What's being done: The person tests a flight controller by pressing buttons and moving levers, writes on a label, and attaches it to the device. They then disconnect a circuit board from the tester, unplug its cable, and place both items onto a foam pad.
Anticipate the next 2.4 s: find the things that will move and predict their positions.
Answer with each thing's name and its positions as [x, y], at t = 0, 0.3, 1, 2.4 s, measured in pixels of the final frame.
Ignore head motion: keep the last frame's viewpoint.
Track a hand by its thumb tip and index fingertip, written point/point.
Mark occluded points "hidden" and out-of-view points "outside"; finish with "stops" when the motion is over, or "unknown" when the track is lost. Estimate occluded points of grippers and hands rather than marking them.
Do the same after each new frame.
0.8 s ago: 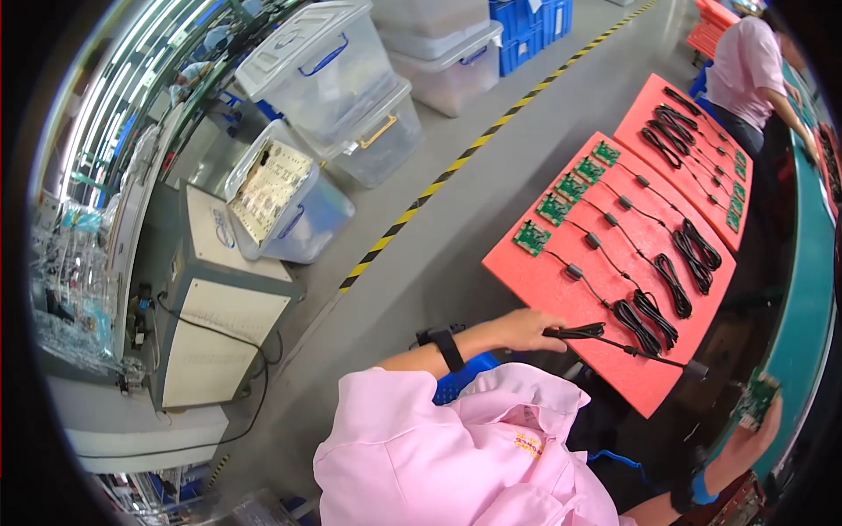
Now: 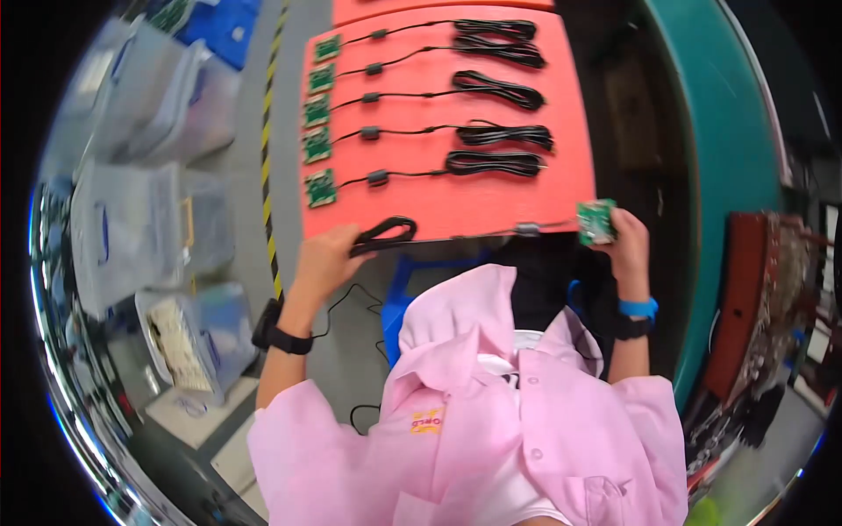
green circuit board: [596, 222] [583, 206] [578, 201] [659, 323]
bundled black cable: [388, 235] [396, 208] [407, 204] hidden
left hand: [369, 255]/[363, 237] [372, 229]/[369, 203] [391, 220]/[398, 189] [658, 344]/[660, 342]
right hand: [617, 207]/[601, 208] [602, 200]/[605, 194] [565, 214]/[590, 189] outside

